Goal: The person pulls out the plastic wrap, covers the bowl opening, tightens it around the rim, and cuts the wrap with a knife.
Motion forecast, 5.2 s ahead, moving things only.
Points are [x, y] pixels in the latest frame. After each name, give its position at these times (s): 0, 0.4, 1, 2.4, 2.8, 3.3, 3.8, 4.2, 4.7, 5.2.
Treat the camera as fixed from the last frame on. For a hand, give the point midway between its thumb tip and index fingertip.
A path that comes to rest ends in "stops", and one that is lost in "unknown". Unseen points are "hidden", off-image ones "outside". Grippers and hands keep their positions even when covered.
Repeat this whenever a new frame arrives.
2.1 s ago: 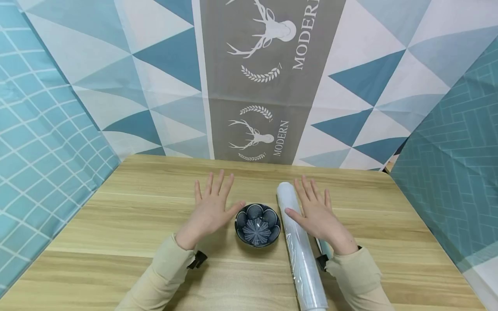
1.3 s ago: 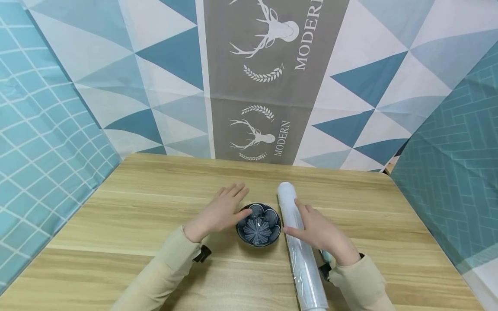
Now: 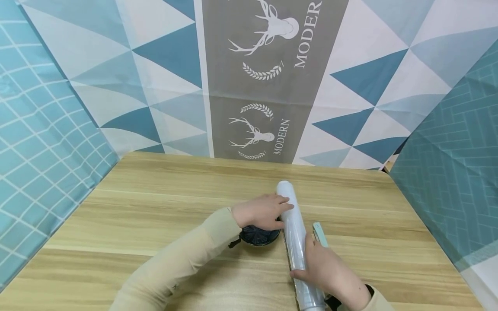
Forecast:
roll of clear plastic wrap: [296, 238] [296, 238] [294, 237] [287, 222] [283, 216] [279, 208] [272, 198] [268, 195] [264, 192] [260, 190]
left hand: [286, 216] [288, 220] [287, 220] [273, 205] [264, 199] [258, 193] [250, 190] [245, 188] [239, 187] [236, 188]
right hand: [297, 255] [297, 263] [294, 263] [291, 246] [291, 239] [288, 226] [284, 210] [281, 205] [279, 200] [276, 195]

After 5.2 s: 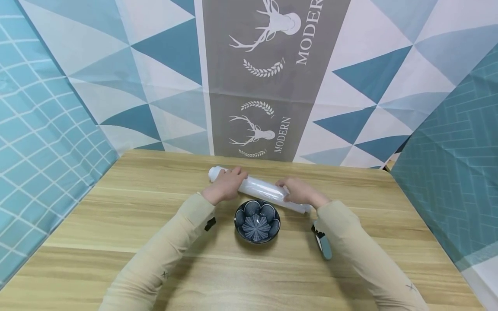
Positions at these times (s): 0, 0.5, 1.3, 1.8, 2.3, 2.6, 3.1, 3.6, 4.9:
left hand: [237, 186] [234, 185] [234, 182] [235, 184] [231, 179] [230, 177] [229, 178] [227, 178] [226, 185]
right hand: [277, 194] [276, 188] [276, 189] [274, 192] [274, 188] [275, 187] [274, 180] [277, 179] [283, 186]

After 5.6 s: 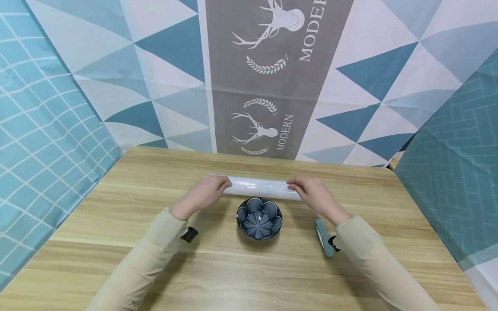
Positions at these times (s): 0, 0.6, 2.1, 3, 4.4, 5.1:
left hand: [226, 186] [225, 188] [223, 195] [217, 220] [210, 246] [217, 233]
right hand: [285, 186] [288, 188] [294, 194] [294, 231] [289, 245] [286, 235]

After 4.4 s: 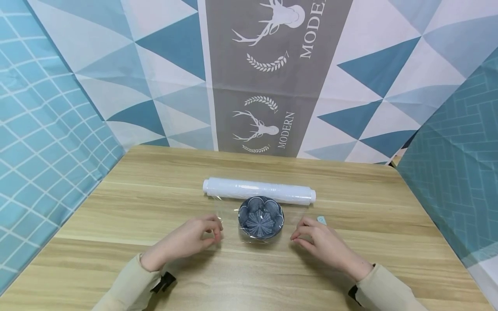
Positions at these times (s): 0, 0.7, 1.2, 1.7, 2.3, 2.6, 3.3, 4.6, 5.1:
left hand: [211, 244] [218, 230] [225, 220] [230, 215] [232, 211] [227, 211] [236, 212] [236, 215] [236, 216]
right hand: [290, 243] [287, 233] [284, 223] [283, 216] [282, 215] [285, 217] [279, 216] [281, 227] [277, 231]

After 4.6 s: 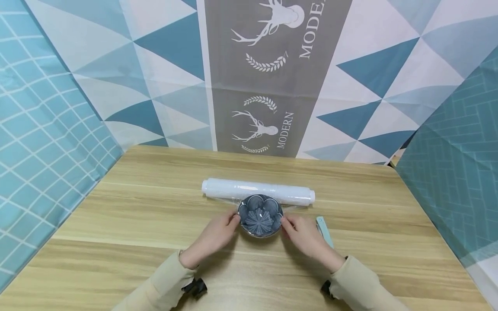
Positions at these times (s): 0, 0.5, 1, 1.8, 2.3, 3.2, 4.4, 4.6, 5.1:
roll of clear plastic wrap: [258, 190] [258, 190] [258, 190] [258, 190] [260, 191] [271, 195] [281, 206] [282, 209] [284, 215]
dark blue flower-patterned bowl: [260, 216] [259, 217] [259, 217] [260, 217] [258, 219] [254, 217] [250, 215] stops
left hand: [235, 216] [236, 217] [244, 217] [244, 219] [242, 219] [235, 213] [231, 205] [231, 204] [231, 201]
right hand: [280, 228] [276, 232] [287, 201] [278, 188] [281, 193] [288, 207] [289, 224] [289, 229] [286, 235]

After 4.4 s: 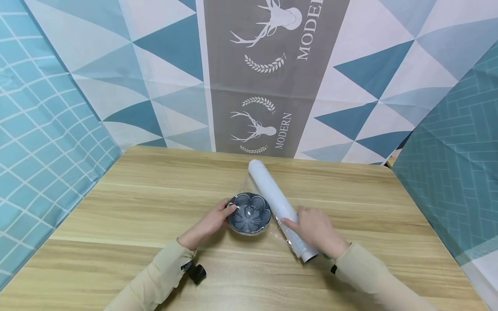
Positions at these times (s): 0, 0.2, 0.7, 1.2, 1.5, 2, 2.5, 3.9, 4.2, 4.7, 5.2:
roll of clear plastic wrap: [279, 206] [281, 208] [282, 214] [285, 221] stops
mint green folding knife: [323, 235] [323, 235] [323, 235] [323, 235] [323, 235] [325, 236] [326, 237] [284, 202] [277, 202] [272, 202] [279, 202]
left hand: [230, 205] [230, 204] [230, 201] [232, 201] [232, 201] [231, 200] [232, 196] [261, 202] [266, 210] [263, 209] [261, 207]
right hand: [287, 223] [287, 228] [284, 234] [287, 243] [287, 246] [302, 233] [318, 231] [279, 191] [274, 190] stops

